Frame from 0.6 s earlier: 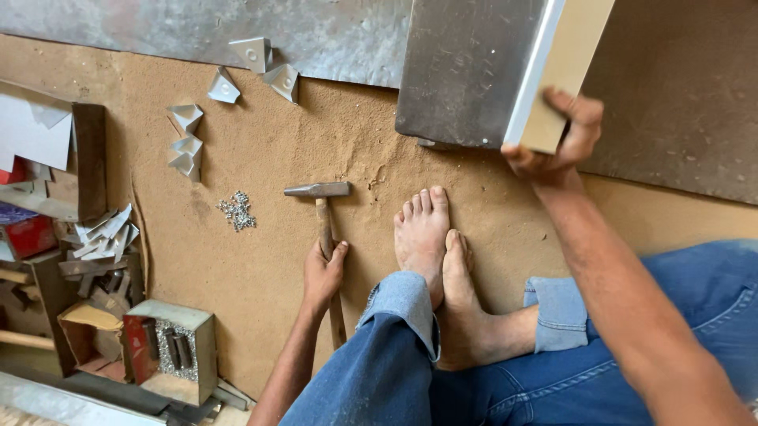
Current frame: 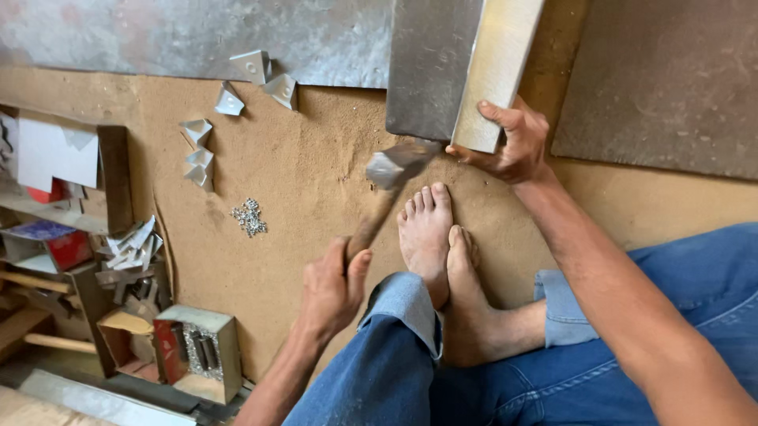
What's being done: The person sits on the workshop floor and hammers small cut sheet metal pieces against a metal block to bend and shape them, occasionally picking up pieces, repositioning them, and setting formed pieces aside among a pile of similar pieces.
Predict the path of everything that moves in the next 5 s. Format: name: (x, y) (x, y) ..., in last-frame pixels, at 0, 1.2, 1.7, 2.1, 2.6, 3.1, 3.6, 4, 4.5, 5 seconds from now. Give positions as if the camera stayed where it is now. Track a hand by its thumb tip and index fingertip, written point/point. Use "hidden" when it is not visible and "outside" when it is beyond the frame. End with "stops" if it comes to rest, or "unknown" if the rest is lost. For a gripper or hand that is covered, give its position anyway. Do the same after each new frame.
wooden-handled hammer: (373, 219) (422, 182) (419, 178) (344, 218) stops
long folded sheet metal channel: (497, 69) (487, 50) (500, 32) (449, 44) (458, 38) (456, 47) (454, 45) (469, 35) (414, 57) (426, 54)
left hand: (364, 258)/(354, 250) (405, 209)/(385, 198) (400, 214)/(385, 210) (289, 229)/(284, 227) (255, 232)/(254, 236) (412, 142)/(400, 140) (432, 121)/(408, 118) (462, 120)/(424, 77) (405, 128)/(399, 99) (420, 125)/(412, 99)
right hand: (448, 149)/(485, 105) (457, 137)/(466, 70) (466, 132)/(467, 79) (445, 118)/(432, 75) (471, 114)/(474, 52) (494, 72)/(493, 18) (495, 59)/(498, 16) outside outside/(448, 9) (432, 137)/(416, 67)

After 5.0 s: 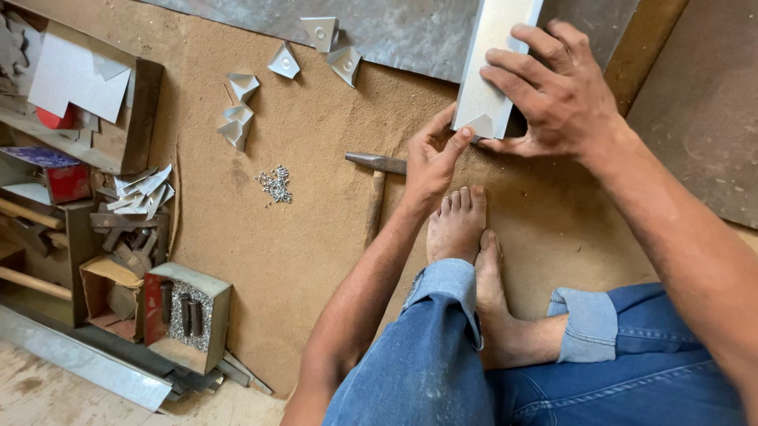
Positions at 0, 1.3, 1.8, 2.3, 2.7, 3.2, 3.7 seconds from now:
wooden-handled hammer: (375, 204) (416, 169) (395, 174) (405, 145) (401, 195) (422, 186) (491, 138)
long folded sheet metal channel: (496, 62) (490, 49) (481, 58) (494, 18) (497, 10) (540, 33) (523, 29)
left hand: (470, 129)/(464, 103) (412, 222)/(391, 213) (397, 217)/(375, 214) (400, 186)/(389, 175) (395, 221)/(378, 218) (428, 206)/(415, 198) (496, 159)/(467, 151)
right hand: (483, 143)/(488, 71) (479, 139)/(475, 84) (481, 141)/(471, 70) (480, 141)/(477, 57) (481, 136)/(482, 48) outside/(556, 11) outside

